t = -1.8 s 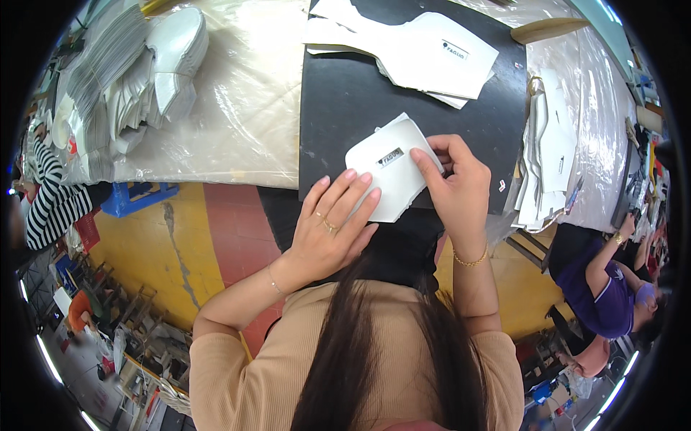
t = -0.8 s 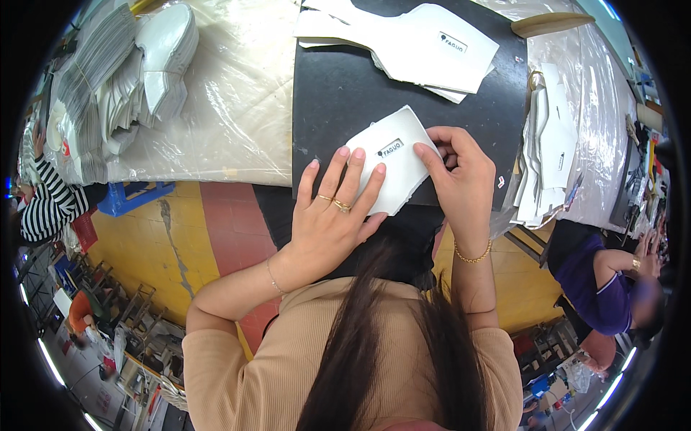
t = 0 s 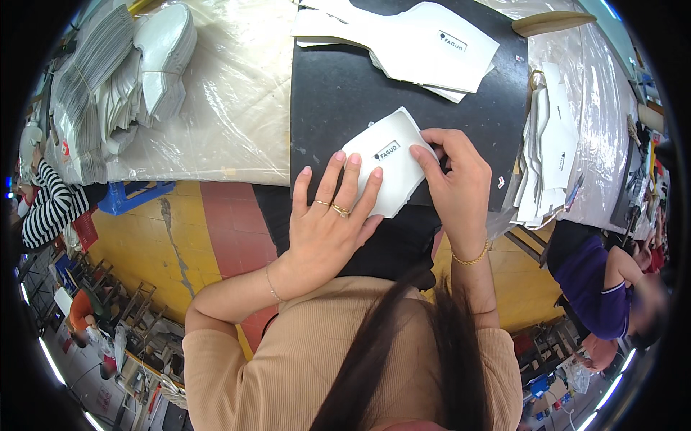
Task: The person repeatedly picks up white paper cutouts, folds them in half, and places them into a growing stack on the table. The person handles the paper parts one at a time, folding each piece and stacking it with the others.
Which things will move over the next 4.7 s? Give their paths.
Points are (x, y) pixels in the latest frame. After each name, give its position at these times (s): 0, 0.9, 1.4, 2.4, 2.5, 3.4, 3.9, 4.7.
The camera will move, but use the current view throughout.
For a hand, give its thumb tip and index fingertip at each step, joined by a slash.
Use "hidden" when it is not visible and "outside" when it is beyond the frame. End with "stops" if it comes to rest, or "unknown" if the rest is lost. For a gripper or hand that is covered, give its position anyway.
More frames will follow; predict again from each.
white shoe-panel cutout with logo: (385, 165) (385, 164) (380, 163) (374, 155) (377, 155) (524, 182) (576, 145) (576, 145)
white shoe-panel cutout with logo: (424, 44) (424, 44) (424, 44) (424, 44) (424, 44) (414, 37) (465, 127) (427, 168)
right hand: (418, 148)/(425, 137) (423, 144)/(436, 120) (369, 179)/(382, 110) (403, 183)/(426, 136) (409, 172)/(435, 129) (568, 200)/(578, 185) (534, 183)/(540, 151) (442, 224)/(449, 203)

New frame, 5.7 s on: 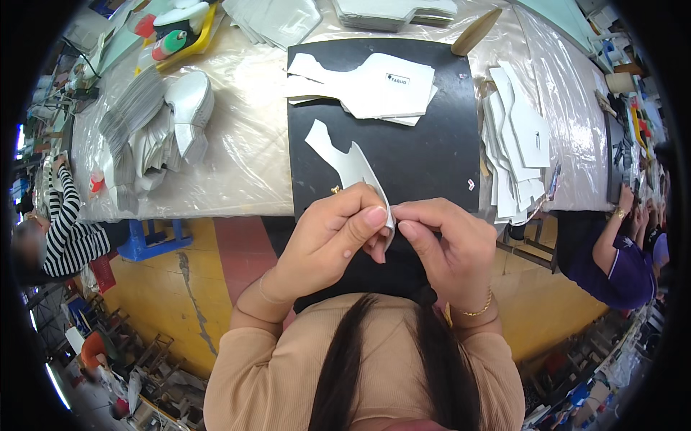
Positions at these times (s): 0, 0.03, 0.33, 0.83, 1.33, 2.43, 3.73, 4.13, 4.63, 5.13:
white shoe-panel cutout with logo: (365, 179) (365, 179) (366, 176) (370, 174) (375, 177) (388, 180) (378, 176) stops
left hand: (376, 206)/(382, 229) (380, 208)/(383, 231) (396, 208)/(391, 228) (401, 199)/(394, 220) (408, 195)/(398, 218) (396, 203)/(388, 216) (386, 195)/(383, 189) (387, 204)/(376, 184) (383, 196)/(379, 175) (383, 190)/(382, 172)
right hand: (398, 222)/(400, 209) (399, 222)/(401, 211) (405, 216)/(410, 210) (409, 211)/(416, 205) (412, 213)/(419, 210) (434, 189)/(420, 195) (397, 196)/(403, 188) (397, 186)/(410, 186) (387, 188)/(394, 178) (391, 188)/(399, 181)

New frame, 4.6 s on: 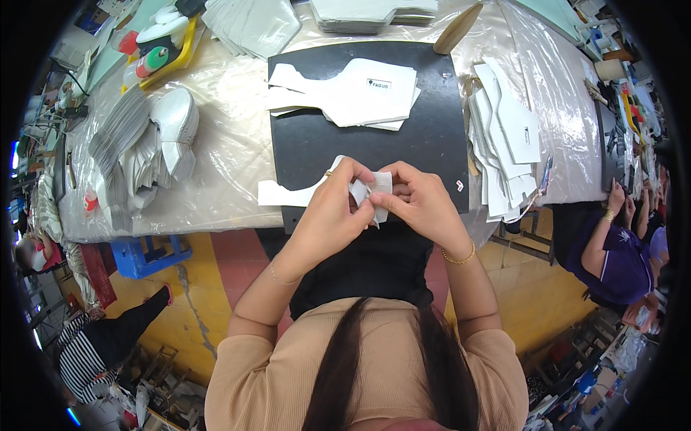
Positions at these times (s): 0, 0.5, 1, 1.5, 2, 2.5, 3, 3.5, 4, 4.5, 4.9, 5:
white shoe-panel cutout with logo: (362, 190) (364, 188) (360, 189) (362, 179) (370, 183) (367, 191) (366, 191) (357, 191) (346, 193) (347, 196) (362, 191) (368, 187)
left hand: (370, 203)/(365, 182) (370, 197)/(369, 179) (347, 206)/(349, 174) (361, 194)/(350, 154) (355, 214)/(355, 178) (354, 232)/(361, 193) (352, 237)/(360, 197) (362, 158)/(353, 157) (359, 157)/(348, 159) (368, 157)/(352, 157) (338, 189)/(335, 164) (360, 230)/(367, 192)
right hand: (374, 194)/(380, 184) (379, 194)/(386, 186) (387, 172)/(395, 171) (409, 149)/(422, 130) (395, 174)/(403, 171) (397, 181)/(404, 176) (395, 184)/(402, 176) (401, 195)/(393, 186) (363, 234)/(359, 221) (369, 229)/(364, 217) (388, 172)/(394, 164) (390, 171)/(397, 160)

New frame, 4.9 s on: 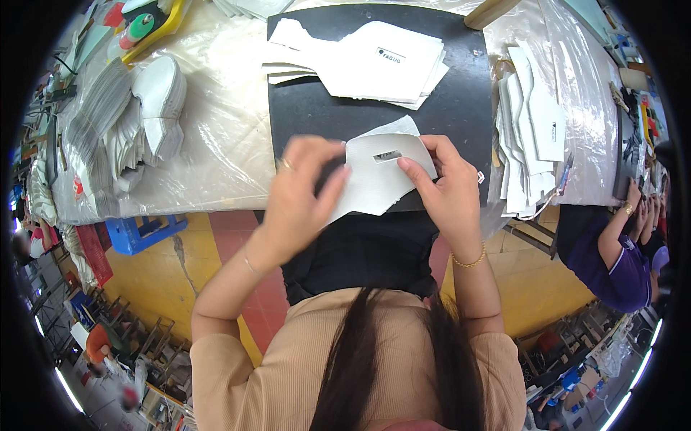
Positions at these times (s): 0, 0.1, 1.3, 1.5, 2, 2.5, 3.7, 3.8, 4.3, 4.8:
white shoe-panel cutout with logo: (373, 175) (380, 171) (383, 174) (383, 174) (384, 173) (384, 172) (386, 166) (386, 166) (380, 168) (384, 171)
left hand: (346, 171)/(343, 142) (368, 216)/(379, 178) (382, 227)/(377, 172) (383, 224)/(379, 172) (378, 221)/(379, 172) (381, 221)/(380, 171) (384, 217)/(396, 165) (384, 216)/(396, 165) (367, 223)/(392, 185) (358, 85)/(330, 40)
right hand: (405, 155)/(412, 146) (407, 154)/(415, 142) (407, 156)/(413, 144) (406, 158)/(412, 145) (409, 157)/(418, 142) (408, 154)/(418, 140) (423, 155)/(450, 126) (415, 155)/(443, 124) (407, 123)/(423, 107) (400, 157)/(429, 121)

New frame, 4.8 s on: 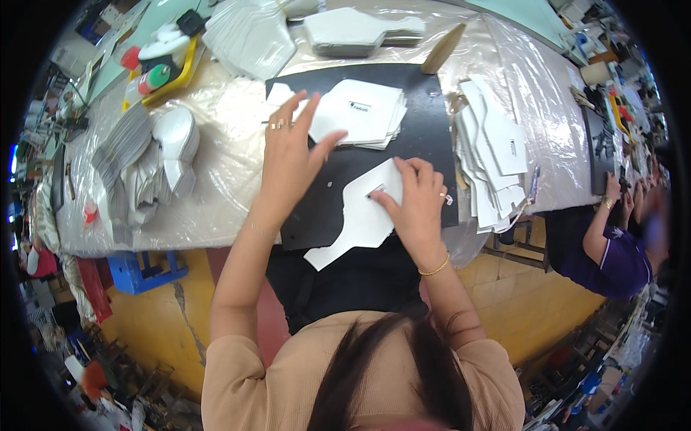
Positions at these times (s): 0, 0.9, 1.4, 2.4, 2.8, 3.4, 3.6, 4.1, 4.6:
white shoe-panel cutout with logo: (367, 207) (493, 151) stops
white shoe-panel cutout with logo: (345, 111) (351, 160) (358, 197) (334, 193) (335, 191) (338, 193) (338, 193) (347, 186) (352, 185)
left hand: (338, 135)/(315, 100) (321, 156)/(316, 152) (326, 178)/(310, 161) (346, 222)/(354, 229) (365, 221)/(365, 229) (373, 222)/(371, 230) (372, 221)/(371, 227) (369, 219)/(367, 230) (369, 211)/(356, 213)
right hand: (379, 193)/(400, 160) (536, 173)/(547, 165) (394, 185)/(390, 176) (369, 233)/(365, 224) (377, 222)/(380, 218) (383, 221)/(386, 217) (385, 220)/(386, 217) (389, 206)/(390, 210) (388, 204)/(385, 203)

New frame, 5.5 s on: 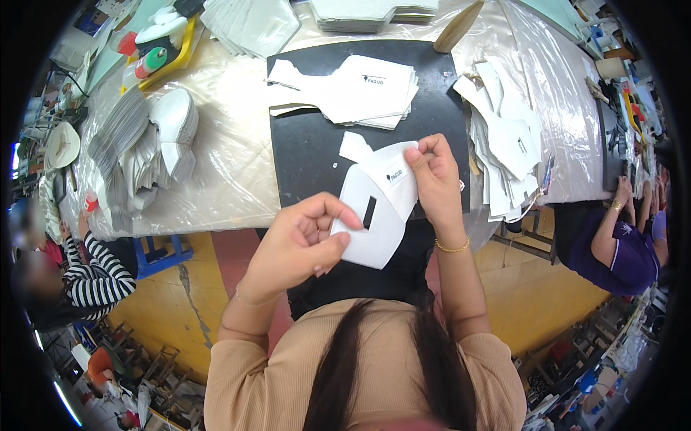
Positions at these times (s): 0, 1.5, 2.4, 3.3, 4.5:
white shoe-panel cutout with logo: (375, 199) (360, 196) stops
left hand: (348, 237)/(354, 224) (338, 203)/(326, 189) (353, 226)/(357, 196) (353, 227)/(356, 190) (357, 232)/(363, 190)
right hand: (406, 147)/(411, 153) (384, 181)/(391, 176) (384, 185)/(393, 179) (385, 186)/(387, 175) (395, 180)/(403, 175)

